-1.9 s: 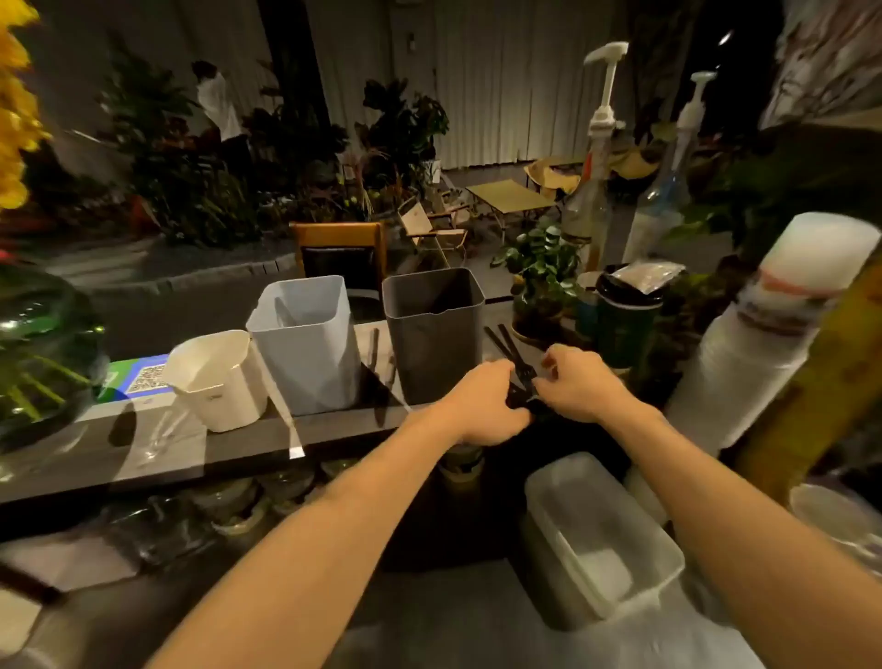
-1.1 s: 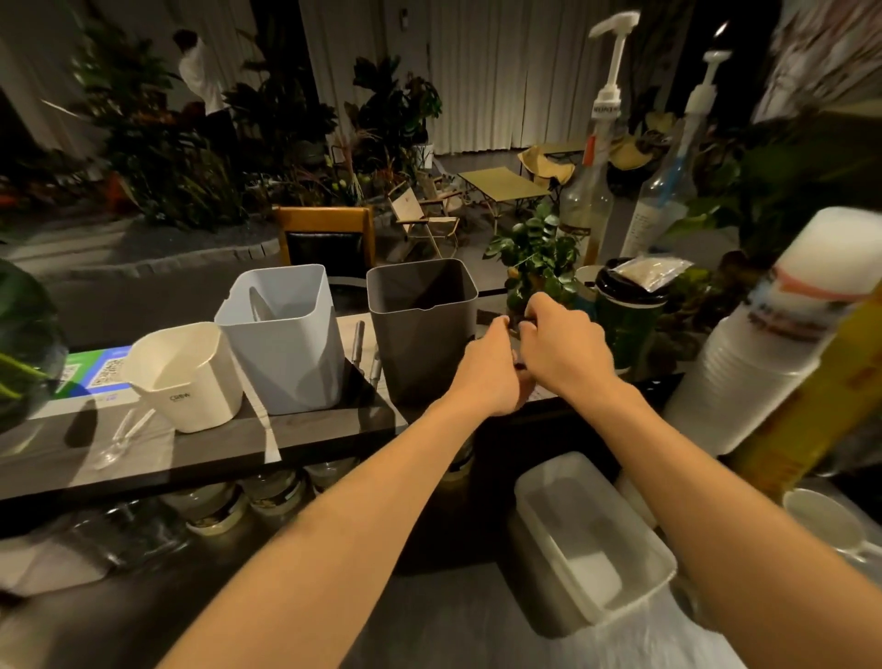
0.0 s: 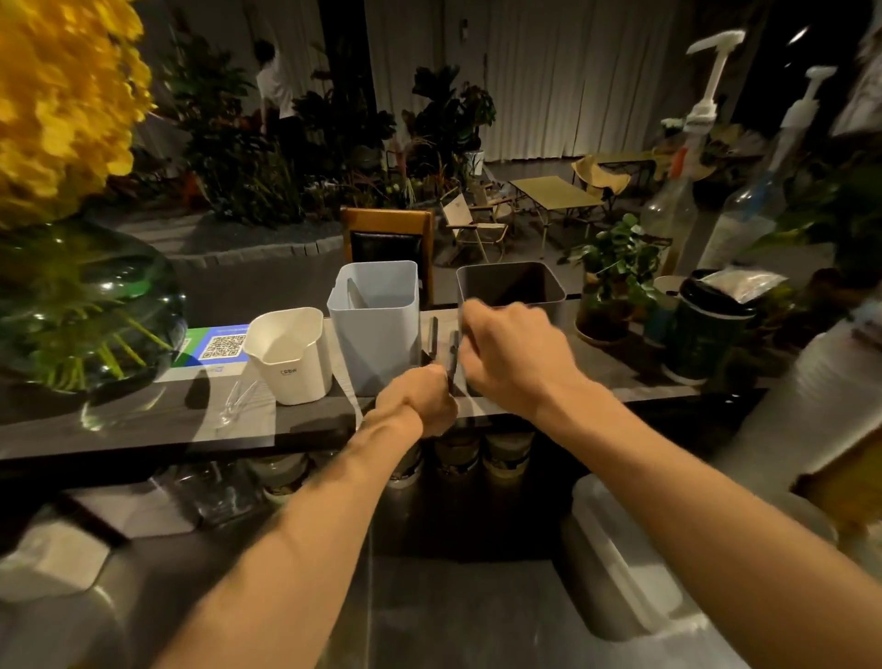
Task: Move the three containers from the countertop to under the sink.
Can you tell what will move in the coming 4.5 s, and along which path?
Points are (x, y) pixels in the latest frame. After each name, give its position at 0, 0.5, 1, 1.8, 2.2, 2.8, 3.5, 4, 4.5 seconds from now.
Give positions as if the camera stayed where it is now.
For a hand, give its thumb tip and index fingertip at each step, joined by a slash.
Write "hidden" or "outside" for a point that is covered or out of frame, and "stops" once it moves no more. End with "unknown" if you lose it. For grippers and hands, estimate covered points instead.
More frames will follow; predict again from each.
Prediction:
left hand: (462, 394)/(445, 389) (428, 415)/(429, 387) (434, 416)/(434, 387) (335, 196)/(327, 192) (332, 303)/(332, 296) (216, 379)/(213, 343) (219, 422)/(218, 404) (216, 332)/(237, 307) (307, 374)/(228, 321)
right hand: (462, 336)/(468, 328) (451, 413)/(463, 404) (463, 397)/(471, 385) (428, 198)/(432, 210) (395, 295)/(387, 260) (260, 387)/(246, 358) (280, 373)/(284, 345) (273, 363)/(274, 330) (346, 328)/(348, 289)

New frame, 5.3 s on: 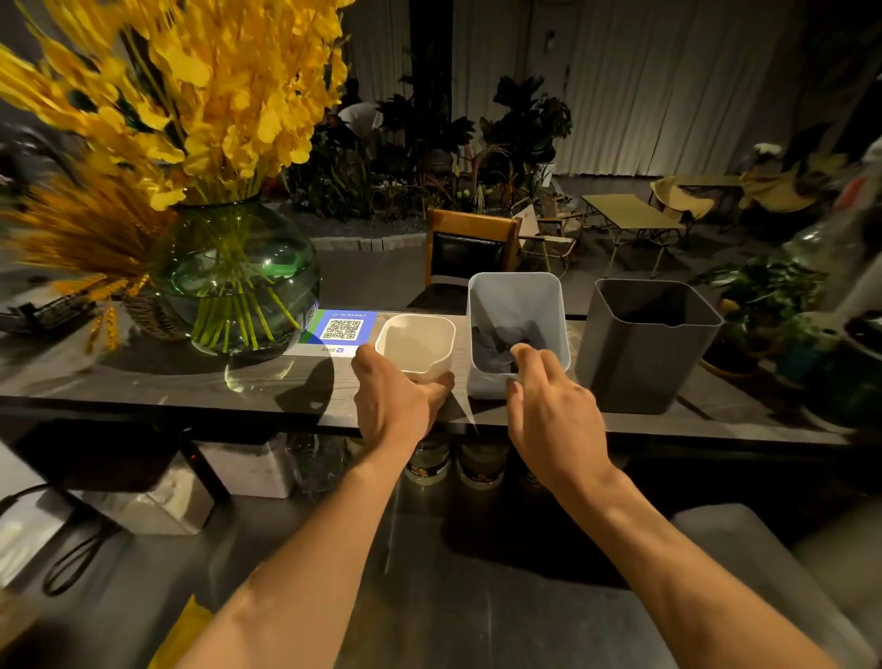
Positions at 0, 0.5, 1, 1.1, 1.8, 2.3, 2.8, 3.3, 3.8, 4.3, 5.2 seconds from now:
small white container: (415, 352) (403, 386) (354, 491) (344, 511) (341, 570) (346, 571) (338, 573) stops
light blue container: (517, 332) (506, 362) (460, 442) (443, 468) (435, 566) (428, 558) (426, 571) stops
dark gray container: (646, 343) (646, 343) (646, 343) (646, 343) (646, 343) (646, 343) (646, 343) (646, 344) (643, 389) (592, 544) (548, 603)
left hand: (446, 372)/(376, 348) (362, 371)/(362, 374) (335, 494)/(310, 505) (390, 544)/(302, 525) (358, 620)/(304, 586) (367, 621)/(295, 570) (541, 418)/(513, 359) (638, 354)/(629, 326) (619, 450)/(607, 435) (570, 626)/(547, 613) (528, 641)/(517, 631)
right hand: (512, 388)/(519, 357) (507, 389)/(520, 372) (470, 529)/(469, 526) (459, 561)/(456, 558) (435, 615)/(433, 610) (420, 610)/(427, 595) (586, 445)/(590, 430) (688, 363)/(696, 318) (687, 466)/(702, 445) (634, 642)/(648, 631) (595, 659)/(600, 616)

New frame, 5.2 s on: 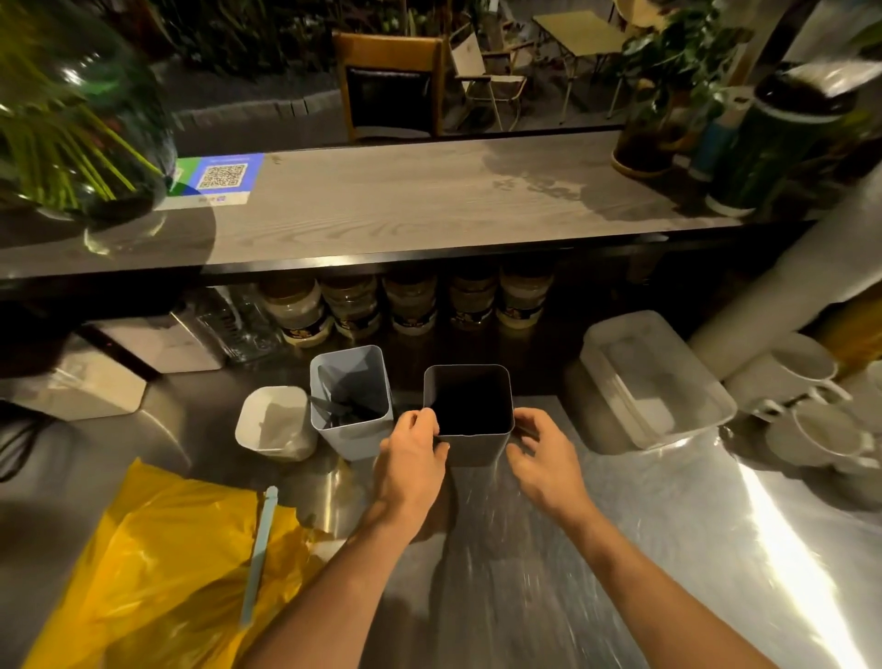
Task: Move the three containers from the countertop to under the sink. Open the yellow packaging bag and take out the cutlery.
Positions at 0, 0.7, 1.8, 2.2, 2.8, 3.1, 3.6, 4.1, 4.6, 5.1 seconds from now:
yellow packaging bag: (165, 572) (165, 572) (156, 578) (168, 563) (170, 539) (164, 521) (156, 504) (165, 496) (181, 477) (181, 477)
light blue bag clip: (259, 555) (259, 555) (261, 520) (264, 536) (269, 561) (268, 586) (269, 662) outside outside outside
left hand: (445, 438)/(434, 432) (382, 502)/(374, 506) (276, 540)/(258, 530) (283, 533)/(253, 511) (280, 552)/(270, 542) (282, 556)/(272, 548) (285, 603)/(277, 579) (321, 668)/(321, 640) outside outside/(381, 665)
right hand: (501, 440)/(506, 409) (447, 524)/(441, 534) (310, 528)/(312, 534) (259, 495)/(265, 511) (282, 505)/(286, 524) (294, 515)/(294, 524) (333, 556)/(327, 574) (346, 634)/(344, 645) outside outside

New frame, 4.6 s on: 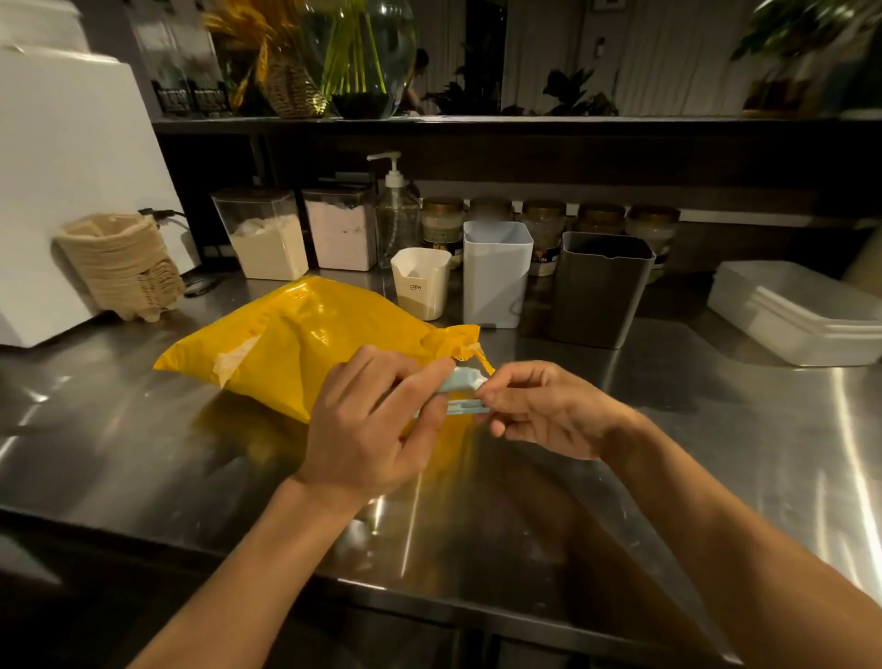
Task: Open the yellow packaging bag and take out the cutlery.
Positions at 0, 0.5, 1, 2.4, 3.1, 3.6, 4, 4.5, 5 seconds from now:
yellow packaging bag: (296, 345) (296, 345) (296, 345) (296, 345) (294, 351) (311, 361) (307, 362) (322, 363) (305, 355)
light blue bag clip: (462, 389) (545, 391) (670, 401) outside outside stops
left hand: (438, 385)/(444, 359) (523, 407)/(527, 359) (608, 406)/(625, 389) (711, 407)/(699, 385) (423, 344)/(394, 335) (342, 288)/(352, 315) (361, 279)/(366, 302) (340, 265)/(341, 252) (424, 345)/(455, 330)
right hand: (486, 400)/(476, 400) (560, 376)/(545, 392) (655, 386)/(645, 401) (873, 377)/(867, 363) (458, 375)/(443, 365) (416, 400)/(425, 417) (412, 386)/(410, 393) (412, 404)/(429, 366) (416, 436)/(429, 395)

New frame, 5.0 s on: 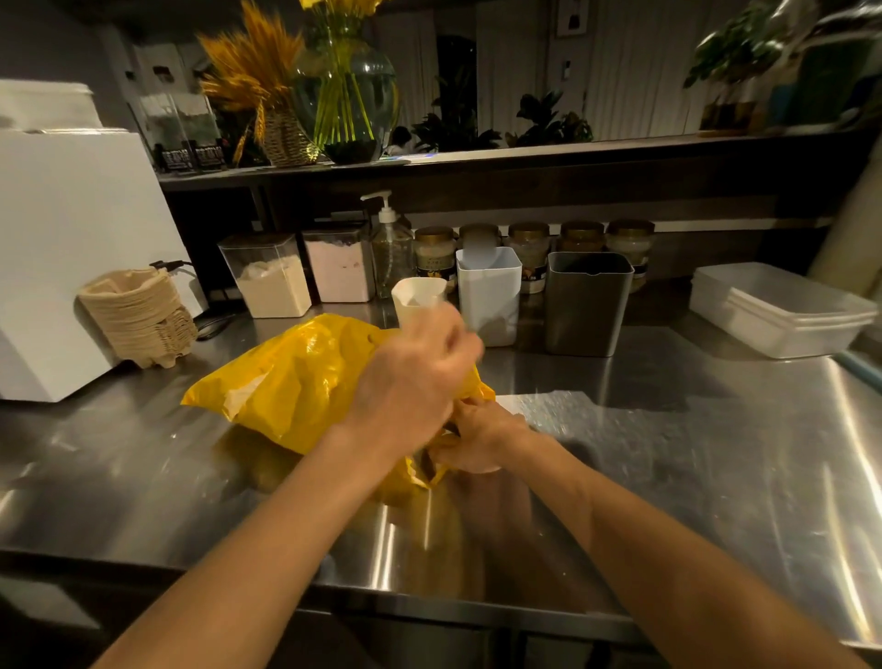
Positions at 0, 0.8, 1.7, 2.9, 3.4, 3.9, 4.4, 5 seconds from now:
yellow packaging bag: (314, 386) (328, 379) (303, 381) (346, 380) (357, 381) (336, 386) stops
bundle of black wrapped cutlery: (398, 370) (398, 370) (410, 389) hidden (428, 401) (498, 405) (560, 407) (574, 405)
left hand: (434, 368)/(460, 353) (406, 443)/(401, 411) (397, 338)/(403, 345) (307, 370)/(290, 352) (347, 353)/(342, 349) (507, 436)/(480, 367) (541, 443)/(538, 369) (562, 421)/(561, 389)
right hand: (431, 453)/(440, 414) (432, 439)/(459, 407) (415, 401)/(409, 402) (379, 395)/(372, 361) (450, 398)/(441, 371) (543, 406)/(525, 386) (591, 419)/(576, 394) (594, 415)/(585, 392)

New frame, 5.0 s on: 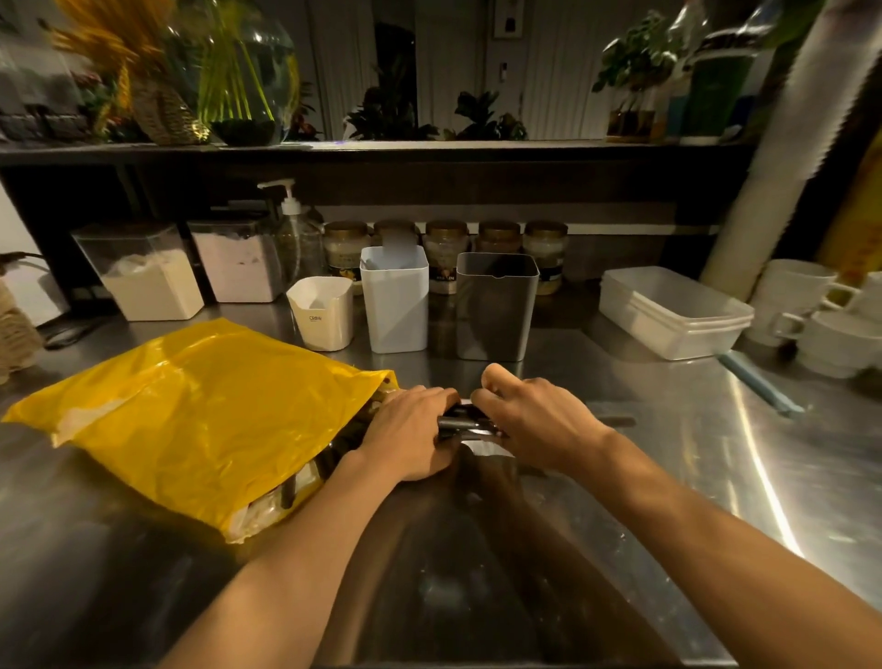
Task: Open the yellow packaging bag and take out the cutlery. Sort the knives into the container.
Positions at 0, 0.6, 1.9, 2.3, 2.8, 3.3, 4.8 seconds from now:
bundle of black wrapped cutlery: (466, 421) (442, 334) (352, 314) (362, 320) (372, 296) (421, 324) (389, 328)
left hand: (461, 435)/(461, 401) (443, 349)/(431, 342) (376, 276)/(369, 291) (393, 288)/(380, 299) (408, 296)/(406, 308) (451, 342)/(451, 327) (420, 351)/(416, 334)
right hand: (493, 428)/(484, 404) (535, 327)/(532, 345) (413, 420)/(412, 380) (416, 402)/(420, 377) (454, 350)/(445, 357) (448, 281)/(421, 294) (428, 327)/(411, 330)

